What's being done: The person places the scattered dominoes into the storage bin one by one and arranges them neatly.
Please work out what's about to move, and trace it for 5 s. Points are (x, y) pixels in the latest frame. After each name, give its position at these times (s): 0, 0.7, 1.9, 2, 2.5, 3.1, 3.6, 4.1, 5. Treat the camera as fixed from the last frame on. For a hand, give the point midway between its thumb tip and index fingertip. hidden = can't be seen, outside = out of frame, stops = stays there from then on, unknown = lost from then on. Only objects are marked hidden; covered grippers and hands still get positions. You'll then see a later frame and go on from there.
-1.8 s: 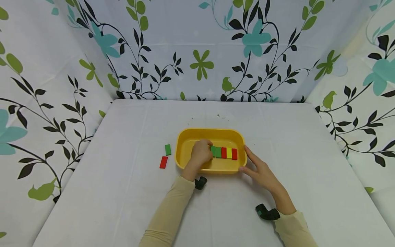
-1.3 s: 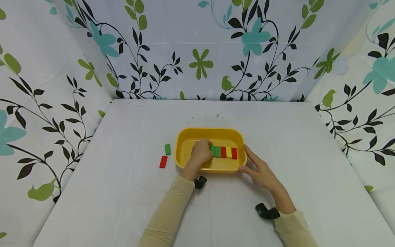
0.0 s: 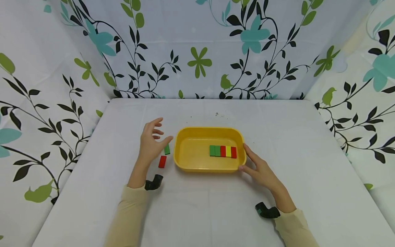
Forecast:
red domino: (162, 162) (162, 162) (162, 162) (161, 161) (156, 152) (169, 131) (194, 131) (205, 137) (207, 147)
left hand: (166, 128) (158, 158) (160, 161) (159, 160) (154, 153) (166, 132) (191, 131) (203, 137) (203, 147)

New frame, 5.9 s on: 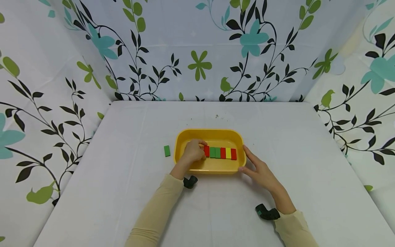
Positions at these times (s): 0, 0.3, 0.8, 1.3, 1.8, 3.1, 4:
left hand: (203, 152) (203, 152) (204, 151) (206, 131) (158, 125) (163, 150) (161, 148)

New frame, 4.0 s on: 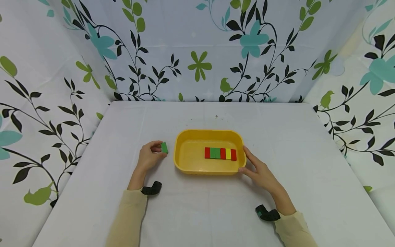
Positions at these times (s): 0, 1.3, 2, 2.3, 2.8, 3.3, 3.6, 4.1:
green domino: (164, 148) (186, 133) (201, 139) (203, 144) (202, 149) (202, 150) stops
left hand: (161, 148) (183, 133) (198, 139) (199, 144) (198, 149) (198, 151) stops

